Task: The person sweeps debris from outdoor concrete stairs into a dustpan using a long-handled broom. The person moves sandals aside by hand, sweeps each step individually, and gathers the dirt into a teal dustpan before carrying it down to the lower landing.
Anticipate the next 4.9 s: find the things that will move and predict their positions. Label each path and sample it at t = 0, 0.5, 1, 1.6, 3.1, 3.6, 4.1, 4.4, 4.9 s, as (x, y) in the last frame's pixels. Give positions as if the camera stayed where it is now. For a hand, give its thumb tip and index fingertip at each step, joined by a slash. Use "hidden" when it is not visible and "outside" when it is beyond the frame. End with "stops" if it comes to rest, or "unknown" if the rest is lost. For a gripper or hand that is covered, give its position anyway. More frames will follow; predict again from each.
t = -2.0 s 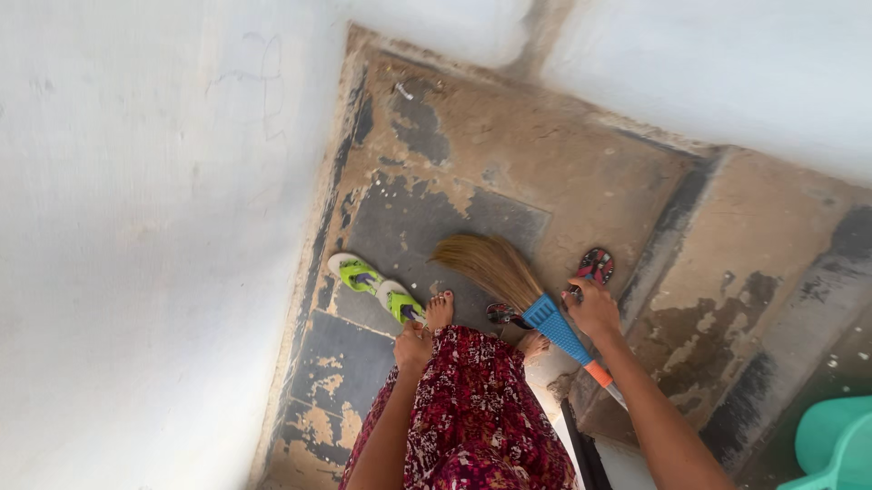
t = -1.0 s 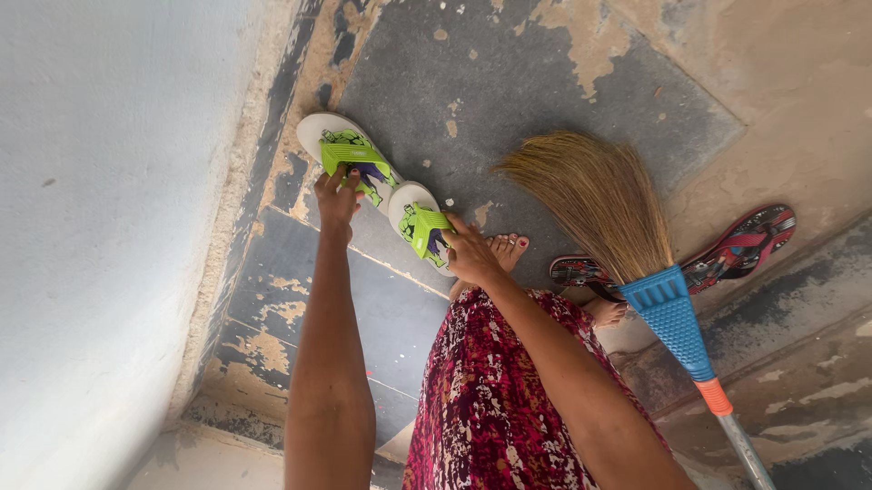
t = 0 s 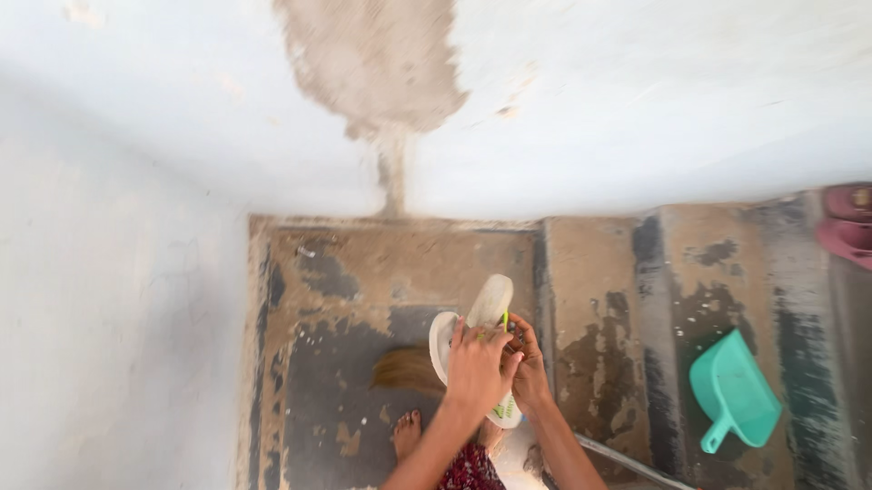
green and white flip-flop: (447, 346) (599, 345) (701, 295) (711, 237) (723, 237) outside hidden hidden hidden
green and white flip-flop: (496, 333) (697, 326) (794, 301) (751, 283) (745, 264) outside hidden hidden hidden
left hand: (519, 354)/(509, 338) (585, 330)/(572, 315) (667, 278)/(683, 259) (698, 238)/(713, 225) (692, 248)/(695, 235) (844, 209)/(826, 199) (728, 242)/(724, 228) (543, 313)/(534, 309) (486, 396)/(482, 390)
right hand: (489, 362)/(504, 317) (649, 343)/(664, 335) (736, 322)/(749, 324) (723, 288)/(724, 289) (690, 254)/(716, 256) (867, 254)/outside (755, 255)/(755, 238) (581, 333)/(576, 325) (508, 347)/(513, 339)

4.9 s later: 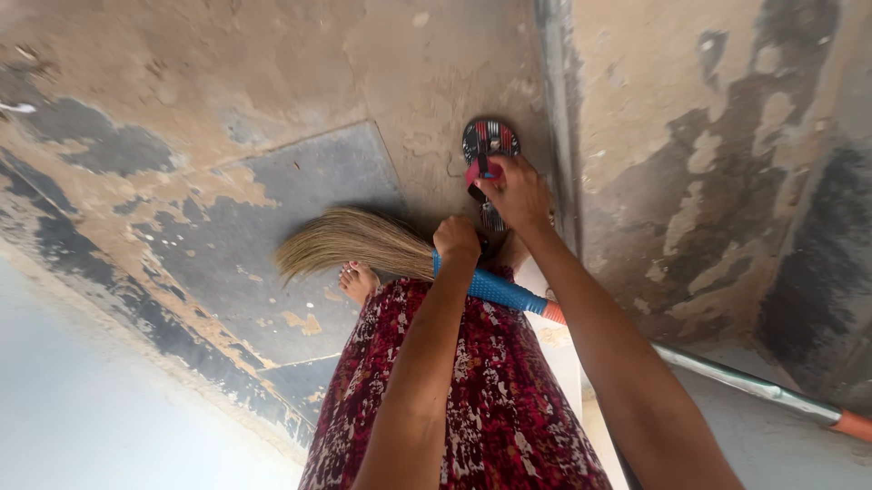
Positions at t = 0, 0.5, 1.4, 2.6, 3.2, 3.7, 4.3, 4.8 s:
left hand: (469, 240)/(462, 230) (478, 253)/(470, 255) unknown
right hand: (482, 180)/(494, 158) (477, 164)/(497, 154) outside outside unknown

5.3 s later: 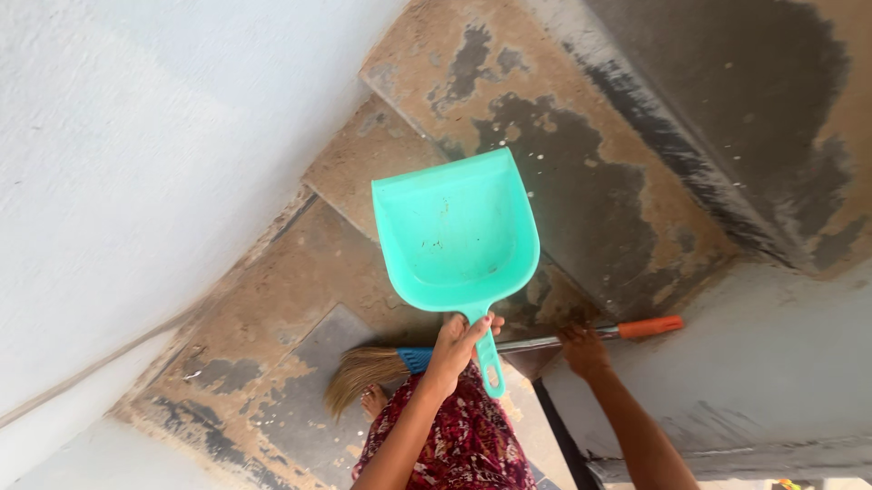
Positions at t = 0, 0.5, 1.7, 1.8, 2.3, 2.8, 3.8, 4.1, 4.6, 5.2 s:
long-handled broom with blue and orange trim: (470, 354) (456, 362) outside outside outside outside (503, 315) (519, 330) (488, 321) (450, 423)
teal plastic dustpan: (456, 238) (376, 309) (256, 365) (244, 364) (254, 377) (243, 357) (157, 347) (168, 347) (169, 351) (180, 354)
left hand: (484, 316)/(490, 318) (402, 381)/(410, 380) outside outside/(243, 488) outside (204, 477)/(241, 466) (108, 456)/(154, 450) (114, 450)/(156, 445) (115, 446)/(155, 443) (128, 451)/(164, 450)
right hand: (562, 345)/(556, 323) (557, 358)/(550, 339) outside outside outside outside outside/(518, 481) outside outside/(559, 479) outside

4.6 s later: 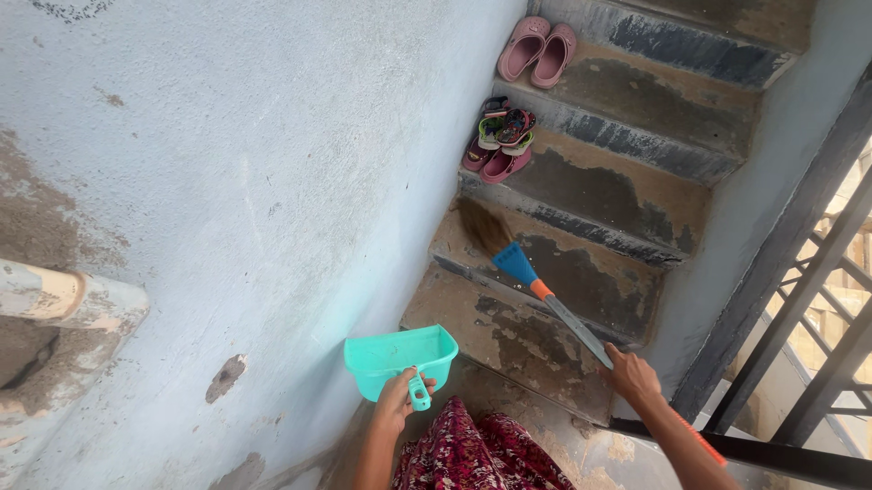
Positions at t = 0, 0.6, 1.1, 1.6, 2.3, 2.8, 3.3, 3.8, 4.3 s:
long-handled broom with blue and orange trim: (541, 290) (549, 361) (569, 398) (584, 428) (574, 468) outside outside (582, 488) outside
teal plastic dustpan: (401, 361) (408, 360) (423, 363) (427, 397) outside outside outside outside (430, 488)
left hand: (412, 368)/(421, 376) (418, 368)/(427, 376) (431, 377)/(439, 387) (431, 421)/(439, 429) outside outside outside outside outside
right hand: (594, 365)/(604, 337) (633, 454)/(644, 429) outside outside outside outside outside outside outside

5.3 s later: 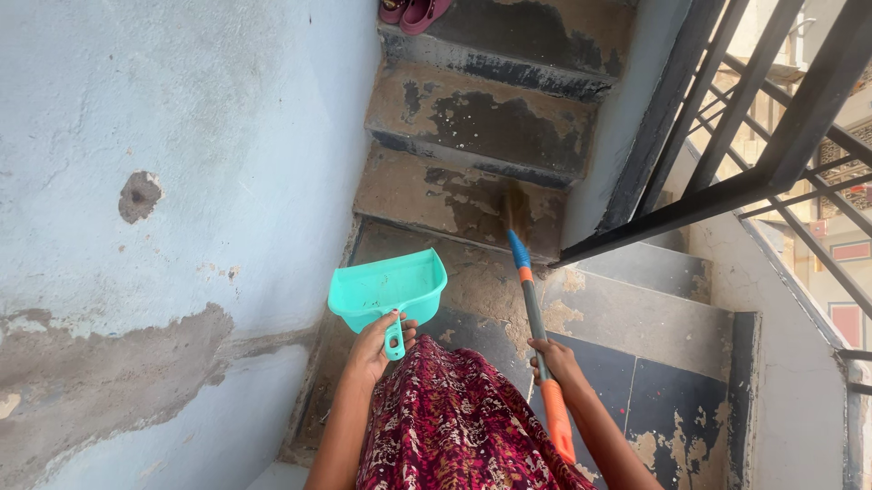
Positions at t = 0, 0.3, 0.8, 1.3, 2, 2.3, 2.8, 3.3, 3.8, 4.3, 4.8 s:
long-handled broom with blue and orange trim: (526, 275) (451, 265) (455, 233) (429, 221) (461, 225) (453, 264) (456, 249) (455, 238) (506, 326) (472, 313) (512, 323)
teal plastic dustpan: (387, 290) (368, 302) (353, 297) (332, 294) (323, 293) (327, 297) (344, 305) (337, 318) (353, 311) (371, 324) (367, 313)
left hand: (395, 313)/(404, 317) (379, 317)/(387, 320) (363, 315)/(373, 319) (343, 313)/(352, 317) (334, 312)/(345, 314) (336, 317)/(346, 320) (352, 323)/(361, 325) (348, 334)/(358, 335) (362, 326)/(370, 327) (378, 339)/(386, 341) (386, 360)/(395, 357)
right hand: (531, 349)/(539, 341) (491, 328)/(493, 335) (467, 287)/(472, 291) (474, 291)/(471, 260) (523, 311)/(523, 280) (537, 340)/(531, 307) (512, 326)/(512, 304) (504, 314)/(507, 291) (569, 382)/(554, 386) (535, 383)/(539, 388) (510, 355)/(514, 355)

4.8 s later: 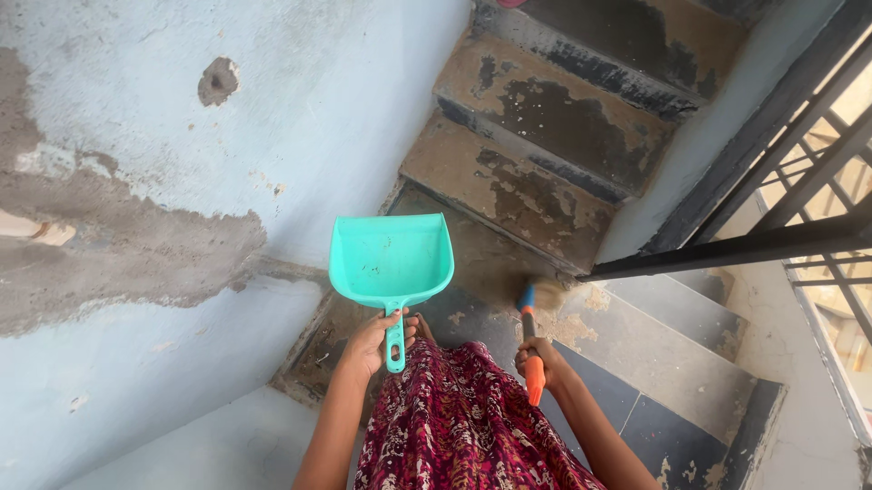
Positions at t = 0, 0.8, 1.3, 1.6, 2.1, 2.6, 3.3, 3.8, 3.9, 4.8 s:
long-handled broom with blue and orange trim: (527, 313) (448, 233) (464, 227) (475, 226) (474, 230) (488, 232) (479, 236) (472, 245) (467, 247) (449, 276)
teal plastic dustpan: (391, 261) (341, 289) (351, 304) (396, 333) (422, 364) (414, 376) (406, 392) (400, 403) (401, 406) (393, 405)
left hand: (397, 311)/(406, 311) (360, 308)/(368, 307) (378, 317)/(387, 311) (420, 344)/(430, 335) (442, 370)/(451, 359) (439, 382)/(449, 369) (426, 397)/(435, 385) (422, 406)/(432, 393) (421, 407)/(430, 394) (411, 409)/(420, 395)
right hand: (517, 344)/(522, 345) (499, 287)/(496, 280) (541, 250)/(536, 247) (541, 242)/(539, 240) (558, 234)/(553, 229) (553, 254)/(546, 248) (559, 256)/(551, 247) (535, 268)/(533, 260) (539, 265)/(531, 251) (538, 276)/(534, 273)

